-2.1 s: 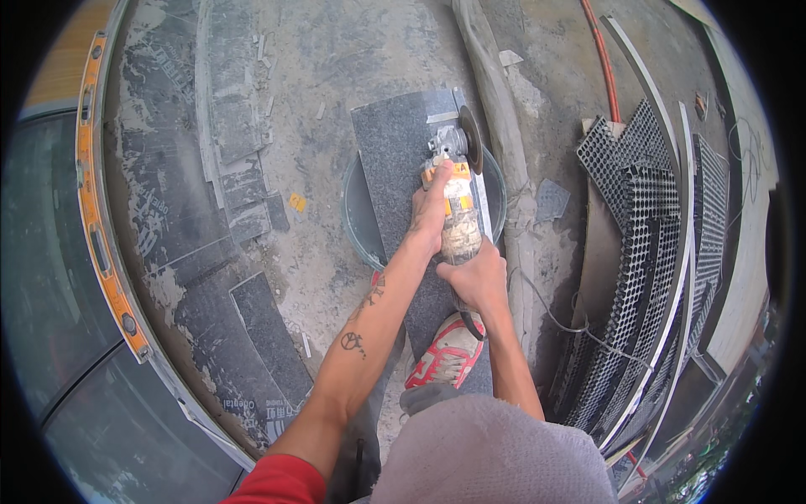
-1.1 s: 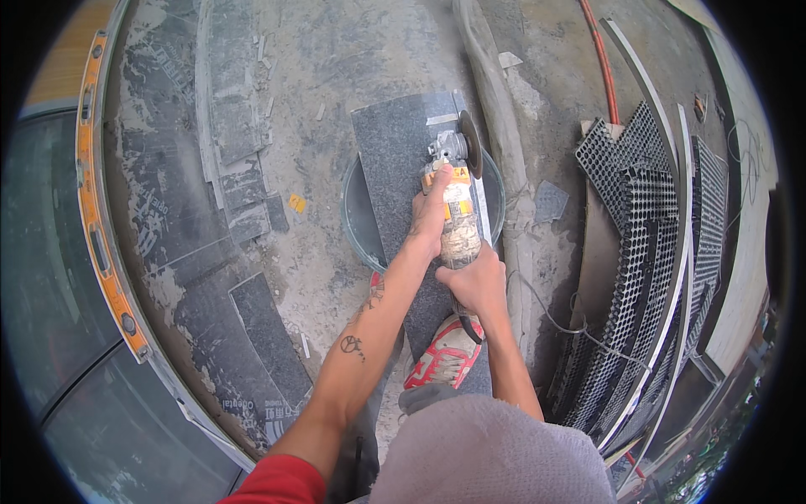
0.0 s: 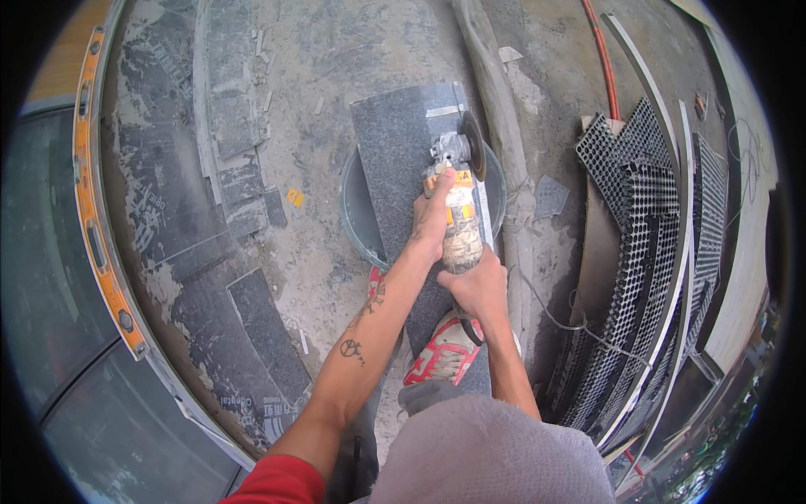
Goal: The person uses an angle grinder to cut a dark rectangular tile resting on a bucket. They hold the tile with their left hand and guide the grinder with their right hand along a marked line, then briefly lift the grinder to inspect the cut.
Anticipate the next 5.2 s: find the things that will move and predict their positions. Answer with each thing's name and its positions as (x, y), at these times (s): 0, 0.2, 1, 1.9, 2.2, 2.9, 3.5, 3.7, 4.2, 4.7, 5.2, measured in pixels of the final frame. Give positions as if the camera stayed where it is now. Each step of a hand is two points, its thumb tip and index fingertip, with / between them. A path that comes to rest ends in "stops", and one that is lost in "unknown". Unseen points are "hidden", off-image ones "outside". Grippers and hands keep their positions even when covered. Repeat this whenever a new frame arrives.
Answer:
yellow angle grinder: (460, 199) (460, 202) (457, 193) (459, 203) (459, 190) (460, 205) (460, 205) (459, 192) (460, 208) (461, 215) (459, 198)

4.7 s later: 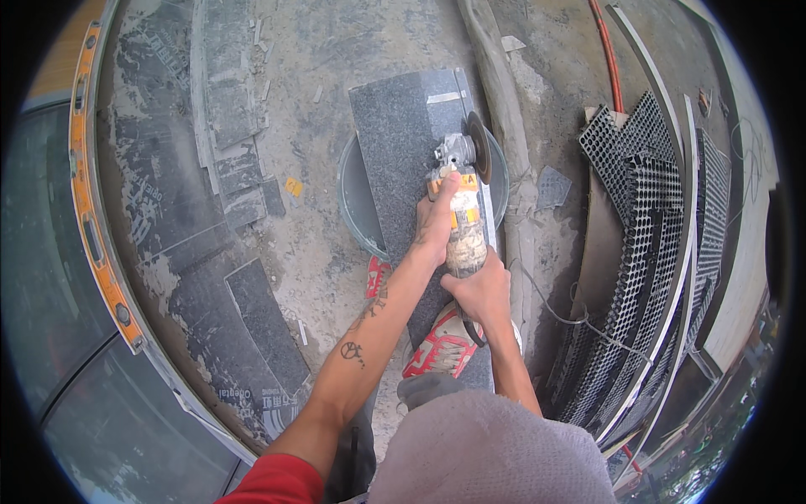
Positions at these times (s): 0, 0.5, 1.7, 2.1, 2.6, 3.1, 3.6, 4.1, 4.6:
yellow angle grinder: (463, 204) (461, 186) (465, 210) (462, 190) (464, 205) (465, 213) (464, 198) (465, 211) (467, 219)
left hand: (454, 174)/(465, 187) (447, 158)/(463, 175) (455, 182)/(467, 193) (445, 161)/(461, 179) (450, 175)/(463, 189) (452, 184)/(465, 197) (453, 167)/(465, 184) (454, 182)/(466, 195) (458, 190)/(469, 200)

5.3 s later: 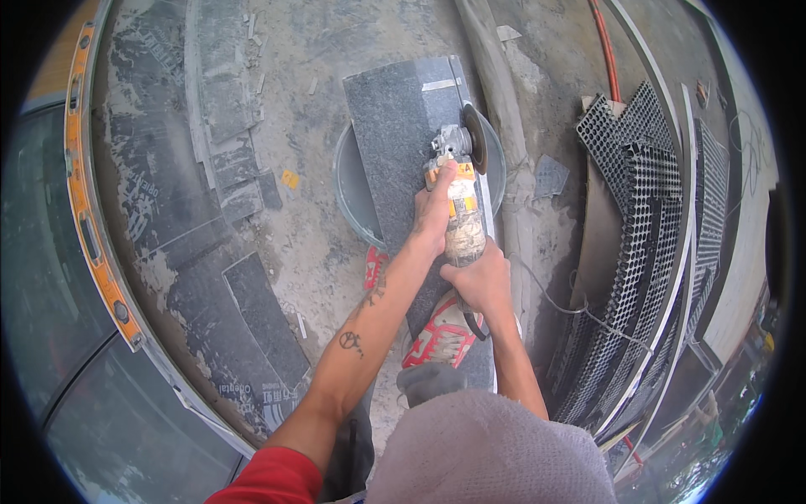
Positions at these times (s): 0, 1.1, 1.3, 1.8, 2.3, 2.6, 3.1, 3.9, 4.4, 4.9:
yellow angle grinder: (462, 192) (464, 208) (465, 194) (464, 203) (465, 210) (464, 215) (463, 201) (465, 218) (463, 203) (464, 216)
left hand: (446, 162)/(463, 177) (455, 180)/(465, 192) (454, 166)/(464, 180) (455, 174)/(465, 187) (457, 183)/(464, 193) (456, 187)/(465, 198) (453, 174)/(464, 188) (457, 190)/(466, 200) (455, 174)/(463, 187) (457, 188)/(466, 197)
right hand: (449, 267)/(468, 248) (449, 279)/(473, 259) (450, 270)/(470, 250) (449, 275)/(470, 256) (450, 283)/(474, 262) (451, 286)/(474, 266) (448, 275)/(469, 256) (451, 288)/(473, 268) (451, 277)/(471, 258) (451, 286)/(473, 265)

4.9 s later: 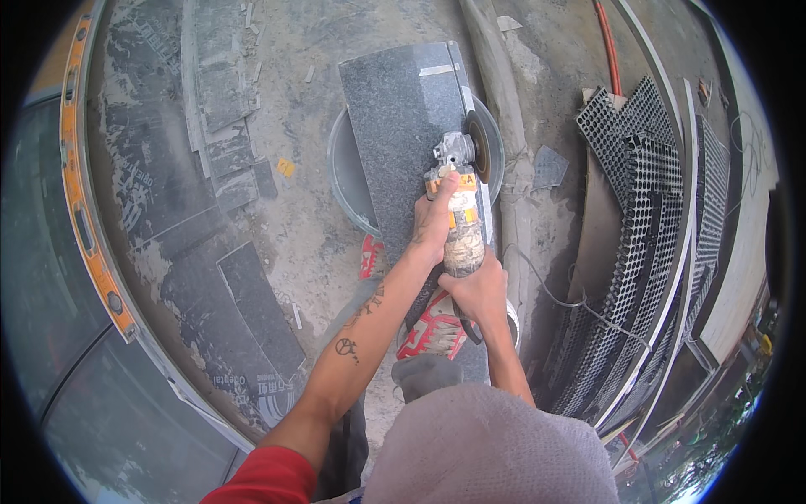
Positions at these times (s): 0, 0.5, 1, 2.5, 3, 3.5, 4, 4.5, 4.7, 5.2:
yellow angle grinder: (461, 204) (462, 213) (462, 195) (462, 206) (463, 214) (463, 220) (463, 203) (463, 214) (465, 221) (465, 228)
left hand: (453, 175)/(463, 186) (453, 183)/(463, 194) (452, 167)/(462, 180) (452, 178)/(463, 189) (455, 186)/(464, 196) (456, 193)/(463, 201) (452, 175)/(463, 188) (454, 185)/(463, 195) (457, 192)/(464, 200) (458, 199)/(466, 206)
right hand: (446, 276)/(470, 255) (446, 282)/(470, 259) (447, 271)/(468, 253) (448, 280)/(469, 260) (447, 285)/(470, 264) (448, 290)/(472, 269) (448, 278)/(470, 259) (448, 285)/(470, 264) (449, 290)/(471, 270) (450, 295)/(472, 274)

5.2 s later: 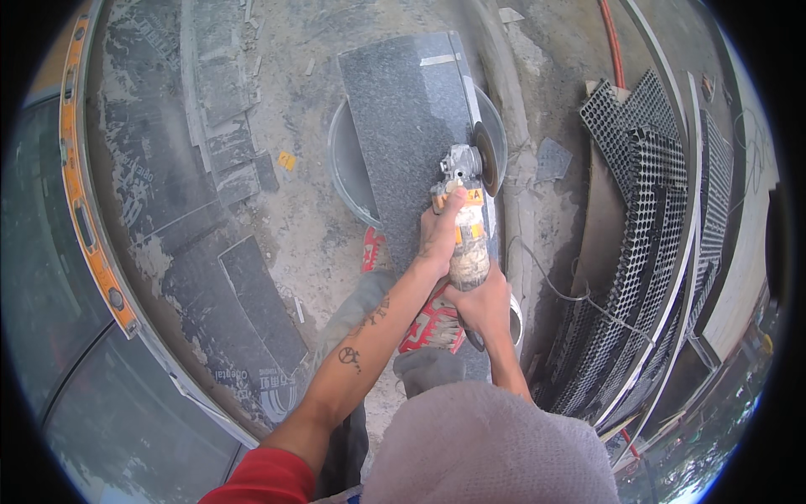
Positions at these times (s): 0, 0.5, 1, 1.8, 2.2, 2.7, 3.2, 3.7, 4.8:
yellow angle grinder: (467, 219) (466, 202) (468, 217) (466, 203) (468, 215) (468, 222) (466, 214) (467, 220) (468, 212)
left hand: (460, 189)/(467, 197) (455, 173)/(464, 185) (458, 188)/(466, 197) (454, 174)/(465, 187) (457, 186)/(466, 197) (459, 194)/(467, 202) (458, 185)/(467, 195) (458, 192)/(466, 200) (458, 183)/(466, 194)

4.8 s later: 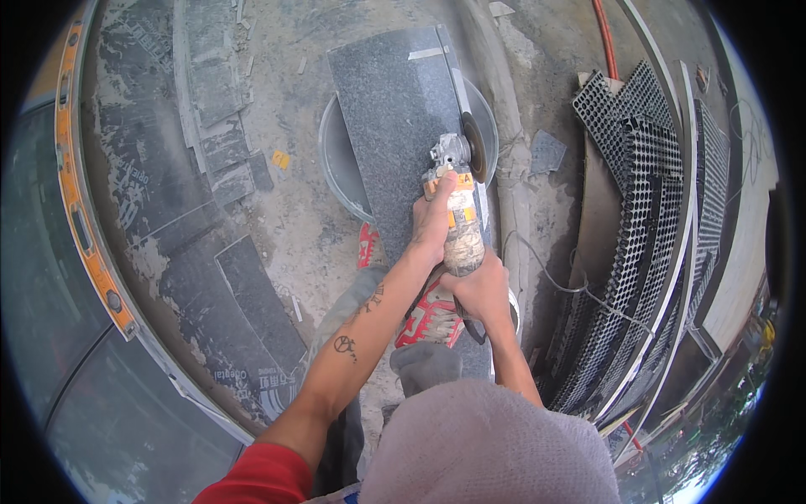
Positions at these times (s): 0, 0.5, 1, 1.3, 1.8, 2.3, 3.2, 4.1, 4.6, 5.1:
yellow angle grinder: (461, 204) (460, 217) (462, 224) (462, 226) (460, 214) (462, 225) (461, 214) (464, 234) (462, 218) (463, 229)
left hand: (450, 175)/(460, 187) (452, 189)/(462, 199) (454, 197)/(461, 205) (453, 198)/(463, 207) (451, 184)/(460, 194) (454, 196)/(461, 205) (453, 185)/(461, 196) (458, 207)/(464, 215) (451, 190)/(462, 201) (454, 202)/(462, 209)
right hand: (447, 279)/(468, 258) (447, 287)/(470, 267) (448, 293)/(471, 273) (447, 295)/(470, 275) (446, 284)/(468, 264) (447, 294)/(470, 274) (448, 286)/(468, 266) (449, 302)/(473, 279) (449, 291)/(469, 271) (448, 298)/(472, 277)

